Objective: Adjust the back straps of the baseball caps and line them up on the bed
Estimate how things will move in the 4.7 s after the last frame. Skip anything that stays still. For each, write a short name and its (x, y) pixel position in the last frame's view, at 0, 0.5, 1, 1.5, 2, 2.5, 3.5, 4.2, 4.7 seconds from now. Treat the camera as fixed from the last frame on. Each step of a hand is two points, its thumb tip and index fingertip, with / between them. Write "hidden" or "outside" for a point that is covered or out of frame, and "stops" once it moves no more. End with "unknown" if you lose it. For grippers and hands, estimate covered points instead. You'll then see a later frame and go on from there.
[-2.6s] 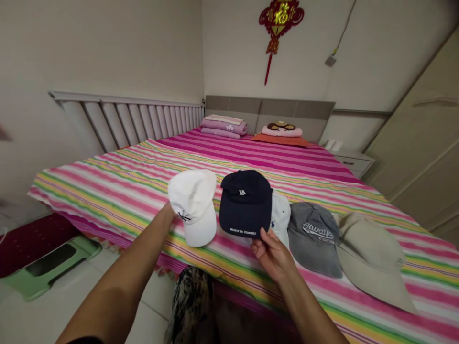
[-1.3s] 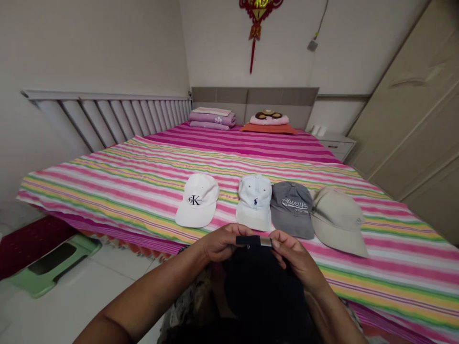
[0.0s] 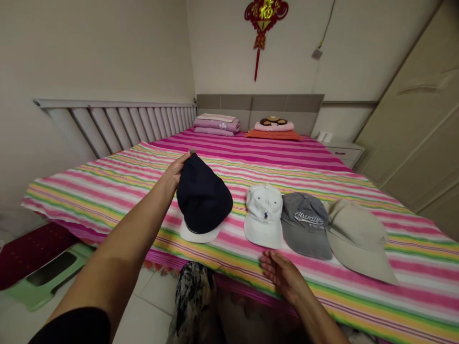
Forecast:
navy baseball cap: (204, 196) (206, 204) (222, 208) stops
pale blue-white Polo baseball cap: (264, 215) (264, 215) (262, 228) (289, 310) (280, 312) (243, 281) (202, 209) (203, 212) (203, 212)
gray Always baseball cap: (306, 224) (306, 224) (306, 224) (306, 224) (306, 224) (306, 224) (306, 224) (276, 254) (278, 293)
left hand: (193, 153)/(197, 161) (215, 216)/(212, 199) (236, 201)/(245, 204) (267, 257)/(267, 257) (281, 267)/(272, 265) (228, 233)/(225, 240) (214, 207)/(209, 191) (248, 206)/(257, 212) (281, 272)/(291, 273)
right hand: (267, 251)/(267, 253) (272, 238)/(274, 241) (276, 273)/(271, 264) (294, 263)/(290, 267) (288, 271)/(293, 278) (265, 230)/(272, 239) (286, 243)/(287, 248) (296, 291)/(292, 283) (342, 285)/(304, 268)

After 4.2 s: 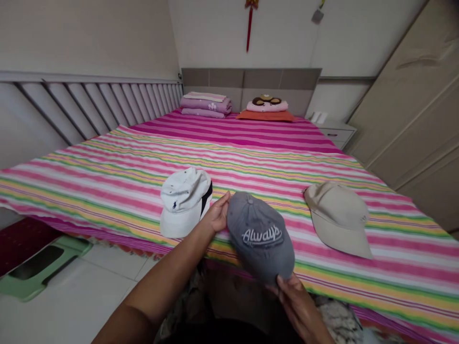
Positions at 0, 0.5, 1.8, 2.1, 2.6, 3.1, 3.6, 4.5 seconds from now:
gray Always baseball cap: (260, 238) (260, 278) (267, 318) (268, 313) (266, 313) (272, 314) (262, 310) (266, 317)
left hand: (232, 193)/(241, 199) (261, 260)/(270, 262) (274, 276)/(269, 268) (281, 279)/(272, 272) (272, 274)/(269, 272) (273, 274)/(272, 275) (274, 273)/(265, 267) (268, 277)/(262, 270)
right hand: (277, 273)/(274, 265) (320, 270)/(285, 253) (284, 285)/(277, 272) (285, 278)/(277, 281) (280, 283)/(267, 281) (282, 275)/(281, 286) (282, 283)/(272, 274) (289, 279)/(285, 278)

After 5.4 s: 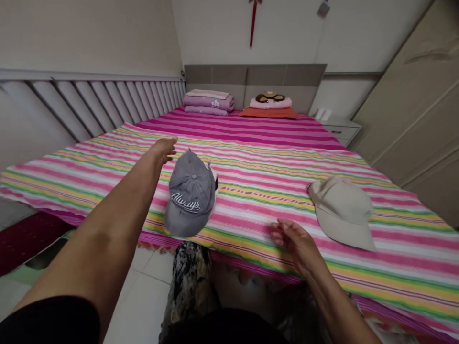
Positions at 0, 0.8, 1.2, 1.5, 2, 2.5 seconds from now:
beige baseball cap: (344, 210) (318, 202) (275, 250) (277, 302) (273, 311) (251, 284)
left hand: (183, 135)/(182, 138) (241, 207)/(243, 205) (260, 216)/(262, 208) (286, 266)/(284, 268) (278, 265)/(271, 270) (235, 216)/(231, 218)
right hand: (283, 225)/(282, 222) (321, 236)/(326, 234) (289, 287)/(291, 295) (291, 253)/(288, 262) (289, 257)/(295, 272) (280, 262)/(267, 253)

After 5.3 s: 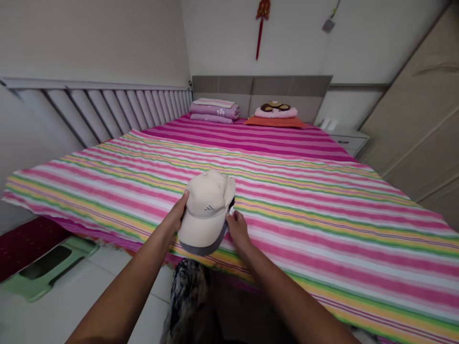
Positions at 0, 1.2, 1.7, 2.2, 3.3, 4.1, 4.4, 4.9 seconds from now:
gray Always baseball cap: (204, 248) (206, 245) (203, 217) stops
beige baseball cap: (207, 207) (204, 203) (202, 204) (202, 204) (202, 204) (202, 204) (201, 198) (246, 234)
left hand: (188, 192)/(199, 195) (192, 219)/(188, 210) (204, 283)/(201, 258) (211, 303)/(214, 302) (255, 226)/(248, 258) (188, 244)/(189, 247) (189, 231)/(185, 228) (236, 296)/(236, 272)

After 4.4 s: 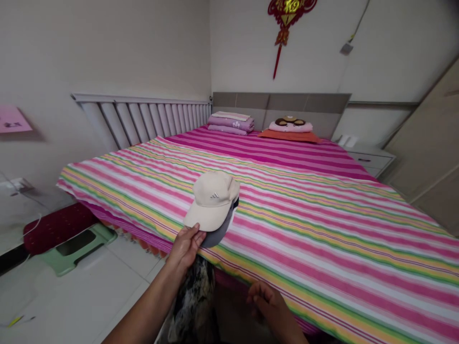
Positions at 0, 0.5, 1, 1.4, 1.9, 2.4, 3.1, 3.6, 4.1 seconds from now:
beige baseball cap: (213, 199) (250, 234) (286, 277) (285, 299) (283, 321) (272, 322) (257, 330) stops
left hand: (200, 225)/(197, 222) (236, 288)/(238, 269) (237, 241)/(253, 253) (248, 259)/(256, 250) (261, 263)/(262, 262) (265, 263)/(265, 260) (268, 277)/(267, 277) stops
right hand: (253, 297)/(251, 299) (290, 254)/(271, 235) (328, 278)/(309, 247) (338, 313)/(313, 274) (342, 343)/(317, 313) (376, 332)/(351, 329) (304, 300)/(300, 315) (293, 291)/(300, 312) (291, 291)/(296, 316)

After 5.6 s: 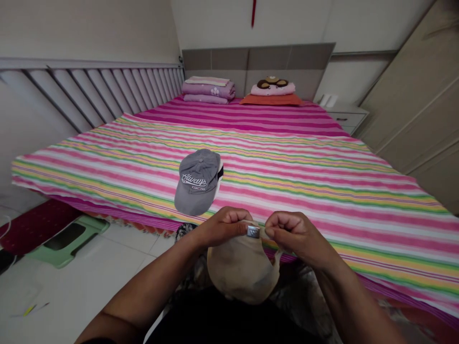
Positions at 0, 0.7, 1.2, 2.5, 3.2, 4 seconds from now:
left hand: (255, 227)/(251, 233) (256, 228)/(251, 232) (252, 237)/(249, 223) (251, 230)/(250, 216) (254, 230)/(253, 218) (251, 229)/(247, 218)
right hand: (264, 231)/(270, 237) (261, 228)/(265, 236) (261, 224)/(264, 231) (258, 223)/(265, 230) (259, 225)/(265, 233) (258, 224)/(261, 231)

